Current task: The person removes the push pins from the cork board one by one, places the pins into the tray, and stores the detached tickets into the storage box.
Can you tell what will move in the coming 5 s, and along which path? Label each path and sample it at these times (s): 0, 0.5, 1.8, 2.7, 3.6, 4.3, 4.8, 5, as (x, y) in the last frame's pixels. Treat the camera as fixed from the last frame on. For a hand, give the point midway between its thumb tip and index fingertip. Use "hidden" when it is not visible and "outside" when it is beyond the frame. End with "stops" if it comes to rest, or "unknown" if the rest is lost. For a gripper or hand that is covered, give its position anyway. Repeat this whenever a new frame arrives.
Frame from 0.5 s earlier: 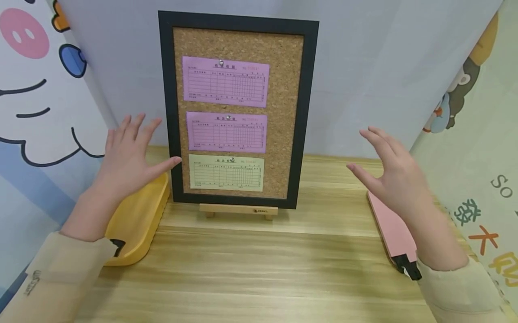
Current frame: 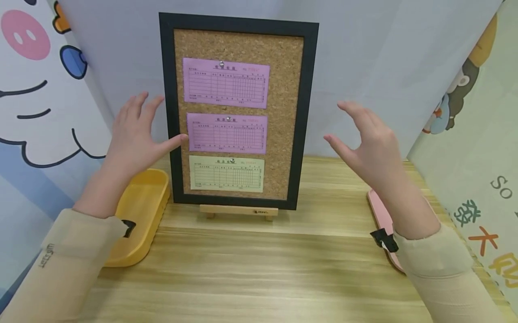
left hand: (177, 119) (182, 97) (195, 73) (197, 83) (194, 84) (188, 87) stops
right hand: (325, 124) (296, 95) (225, 76) (221, 72) stops

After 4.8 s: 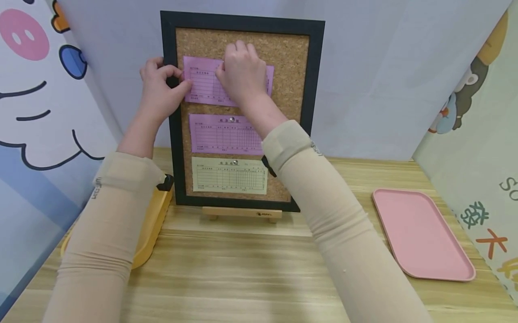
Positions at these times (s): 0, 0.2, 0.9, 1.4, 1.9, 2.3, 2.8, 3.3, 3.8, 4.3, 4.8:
purple paper ticket: (227, 83) (226, 82) (227, 83) (227, 82) (227, 82) (227, 82) (227, 82) (216, 76) (215, 77) (206, 93) (187, 121)
silver push pin: (224, 63) (225, 63) (225, 62) (224, 62) (224, 62) (225, 62) (233, 60) (252, 57) (286, 67) (333, 96) (383, 127)
left hand: (188, 87) (188, 87) (189, 87) (189, 87) (188, 87) (189, 87) (188, 85) (178, 78) (174, 81) (161, 97) (141, 112)
right hand: (226, 68) (226, 69) (226, 71) (227, 71) (226, 70) (227, 70) (235, 67) (253, 64) (287, 74) (331, 99) (376, 130)

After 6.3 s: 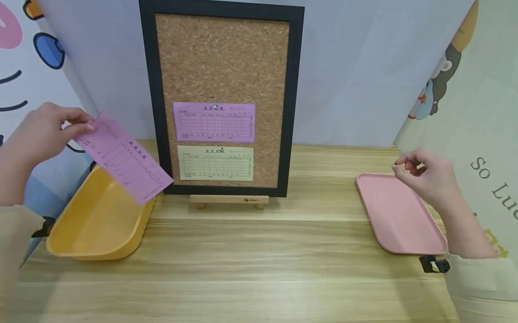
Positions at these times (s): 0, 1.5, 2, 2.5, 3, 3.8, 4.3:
purple paper ticket: (123, 158) (120, 201) (123, 209) (126, 215) stops
silver push pin: (395, 164) (388, 201) (388, 207) stops
left hand: (102, 127) (120, 170) (130, 181) (138, 181) (141, 170) (151, 144) (164, 139)
right hand: (386, 167) (379, 199) (377, 204) (378, 205) (379, 204) (373, 179) (358, 166)

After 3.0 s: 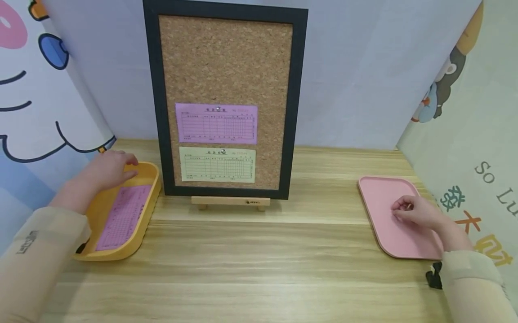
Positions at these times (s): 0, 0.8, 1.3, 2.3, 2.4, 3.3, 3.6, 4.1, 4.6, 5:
left hand: (143, 170) (153, 145) (166, 140) (182, 126) (182, 124) (184, 121) (185, 124) stops
right hand: (382, 207) (376, 183) (361, 170) (304, 147) (294, 147) (245, 130) (232, 126) (226, 122) (224, 117) (220, 113)

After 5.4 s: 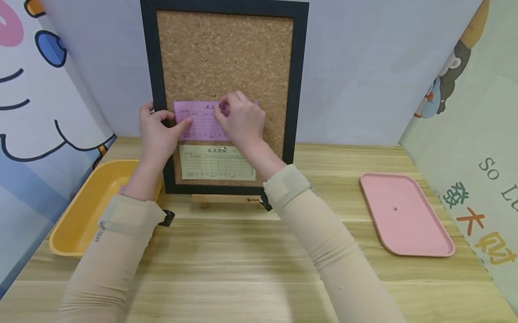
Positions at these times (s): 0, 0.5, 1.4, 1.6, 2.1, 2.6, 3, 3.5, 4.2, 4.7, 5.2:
purple paper ticket: (215, 121) (215, 121) (216, 121) (216, 121) (216, 122) (216, 121) (216, 121) (216, 121) (211, 120) (201, 119) (203, 121)
silver push pin: (218, 106) (218, 106) (218, 105) (218, 105) (218, 105) (218, 106) (218, 106) (219, 105) (223, 105) (235, 106) (258, 102)
right hand: (219, 108) (219, 109) (220, 109) (221, 110) (220, 110) (220, 110) (220, 109) (220, 110) (224, 109) (236, 110) (259, 106)

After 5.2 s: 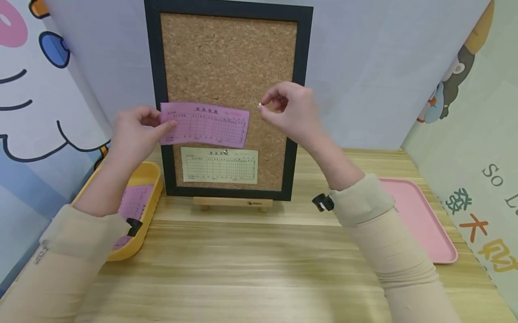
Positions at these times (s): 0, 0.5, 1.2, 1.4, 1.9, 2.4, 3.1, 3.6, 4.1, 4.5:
purple paper ticket: (205, 124) (193, 125) (175, 139) (171, 145) (157, 165) (139, 177) (125, 189) (120, 199) (115, 210) (120, 216)
silver push pin: (261, 105) (290, 109) (334, 128) (346, 134) (370, 152) (385, 165) (398, 184) (403, 195) (406, 206) (404, 213)
left hand: (174, 124) (163, 126) (144, 128) (140, 129) (135, 140) (126, 149) (124, 158) (123, 168) (126, 181) (129, 186)
right hand: (261, 109) (289, 113) (330, 133) (341, 139) (364, 156) (377, 169) (388, 185) (393, 196) (394, 205) (392, 212)

